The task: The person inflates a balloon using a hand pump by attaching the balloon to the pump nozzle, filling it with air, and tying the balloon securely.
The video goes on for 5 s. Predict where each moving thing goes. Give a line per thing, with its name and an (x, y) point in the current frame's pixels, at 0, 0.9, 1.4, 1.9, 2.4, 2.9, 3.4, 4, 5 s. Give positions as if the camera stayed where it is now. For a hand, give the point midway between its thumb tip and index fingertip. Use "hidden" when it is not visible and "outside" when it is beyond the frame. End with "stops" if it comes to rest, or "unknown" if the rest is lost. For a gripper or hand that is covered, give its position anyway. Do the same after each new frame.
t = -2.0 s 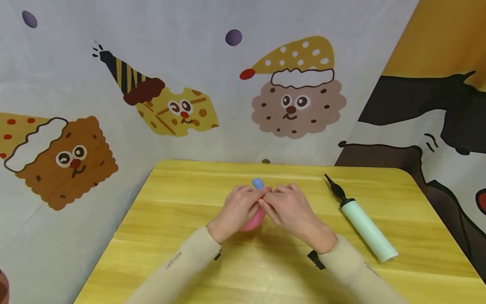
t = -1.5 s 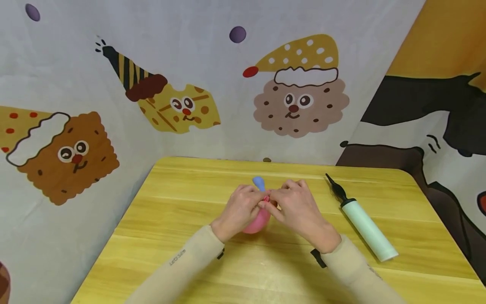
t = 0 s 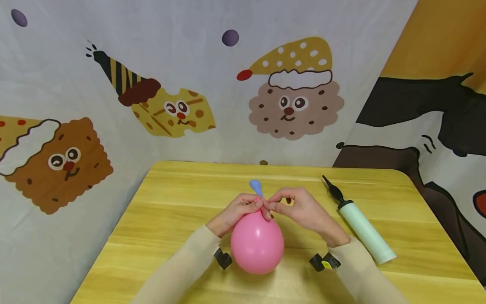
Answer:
pink balloon: (257, 242) (261, 244) (264, 243) (263, 239) (277, 243) (270, 241) (261, 242) (250, 247) (261, 238)
left hand: (269, 207) (272, 208) (280, 206) (273, 200) (283, 204) (275, 202) (272, 203) (270, 209) (269, 220)
right hand: (269, 208) (275, 209) (285, 208) (281, 215) (290, 206) (284, 203) (278, 204) (274, 206) (274, 203)

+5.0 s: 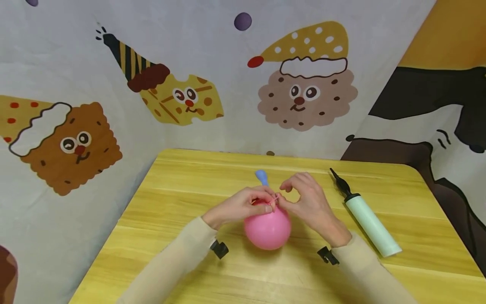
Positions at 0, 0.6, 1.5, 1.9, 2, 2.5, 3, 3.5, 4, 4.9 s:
pink balloon: (267, 228) (261, 226) (261, 219) (263, 199) (263, 198) (262, 208) (260, 213) (261, 209) (260, 197) (194, 172)
left hand: (277, 211) (273, 201) (276, 204) (272, 199) (270, 199) (265, 198) (260, 199) (255, 192) (250, 190) (190, 168)
right hand: (281, 194) (280, 196) (278, 204) (279, 203) (279, 202) (274, 206) (274, 203) (272, 209) (271, 198) (293, 198)

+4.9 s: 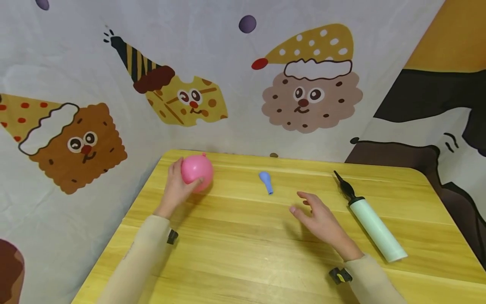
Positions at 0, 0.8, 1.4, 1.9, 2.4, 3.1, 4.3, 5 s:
pink balloon: (197, 172) (216, 162) stops
blue balloon: (266, 181) (266, 181) (266, 179) (267, 177) (269, 183) (265, 188) (258, 186) (255, 183)
mint green hand pump: (374, 222) (374, 222) (373, 224) (375, 222) (376, 222) (370, 218) (314, 229) (304, 230)
left hand: (193, 169) (250, 177) (274, 190) (265, 186) (270, 181) (267, 186) (264, 185) (265, 182)
right hand: (297, 200) (322, 204) (353, 211) (365, 214) (373, 213) (368, 217) (312, 231) (302, 228)

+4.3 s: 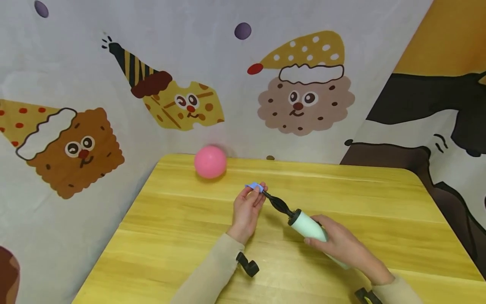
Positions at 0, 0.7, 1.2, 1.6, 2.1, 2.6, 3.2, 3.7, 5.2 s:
blue balloon: (254, 187) (251, 184) (250, 181) (251, 179) (245, 183) (241, 182) (239, 181) (239, 179) (244, 171)
mint green hand pump: (310, 229) (301, 230) (296, 229) (295, 228) (289, 232) (283, 232) (285, 229) (286, 228) (279, 223)
left hand: (261, 186) (261, 184) (262, 183) (258, 178) (255, 185) (250, 185) (249, 183) (249, 180) (252, 176)
right hand: (308, 231) (298, 229) (294, 226) (292, 225) (285, 227) (281, 227) stops

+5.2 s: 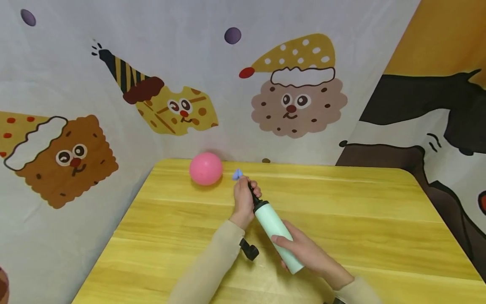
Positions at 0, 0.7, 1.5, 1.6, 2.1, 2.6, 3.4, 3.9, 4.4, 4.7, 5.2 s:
blue balloon: (238, 175) (227, 165) (209, 157) (210, 161) (211, 162) (195, 165) (189, 161) (206, 162) (189, 161) (204, 169) (181, 162)
mint green hand pump: (274, 227) (273, 227) (271, 232) (269, 234) (262, 229) (261, 233) (264, 237) (253, 222) (264, 237) (253, 227) (263, 233)
left hand: (246, 180) (239, 171) (223, 170) (224, 173) (223, 177) (214, 177) (206, 173) (220, 177) (208, 176) (221, 185) (201, 176)
right hand: (275, 233) (275, 231) (274, 237) (272, 237) (264, 234) (264, 240) (269, 243) (256, 228) (268, 243) (256, 233) (268, 239)

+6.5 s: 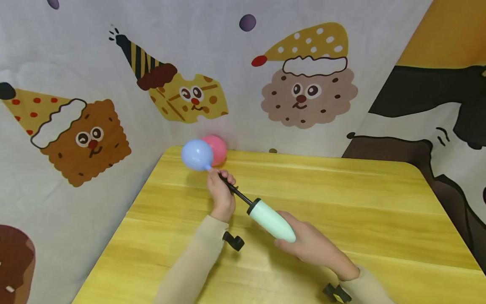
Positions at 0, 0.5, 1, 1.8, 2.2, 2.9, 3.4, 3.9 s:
blue balloon: (197, 155) (190, 152) (210, 158) (194, 150) (209, 157) (193, 155) (205, 158) (193, 162)
mint green hand pump: (270, 220) (270, 223) (272, 222) (272, 229) (261, 217) (273, 229) (263, 221) (275, 232)
left hand: (216, 170) (213, 168) (231, 175) (214, 169) (229, 175) (212, 171) (223, 176) (217, 177)
right hand: (274, 228) (275, 232) (275, 230) (275, 237) (263, 226) (276, 236) (266, 229) (278, 239)

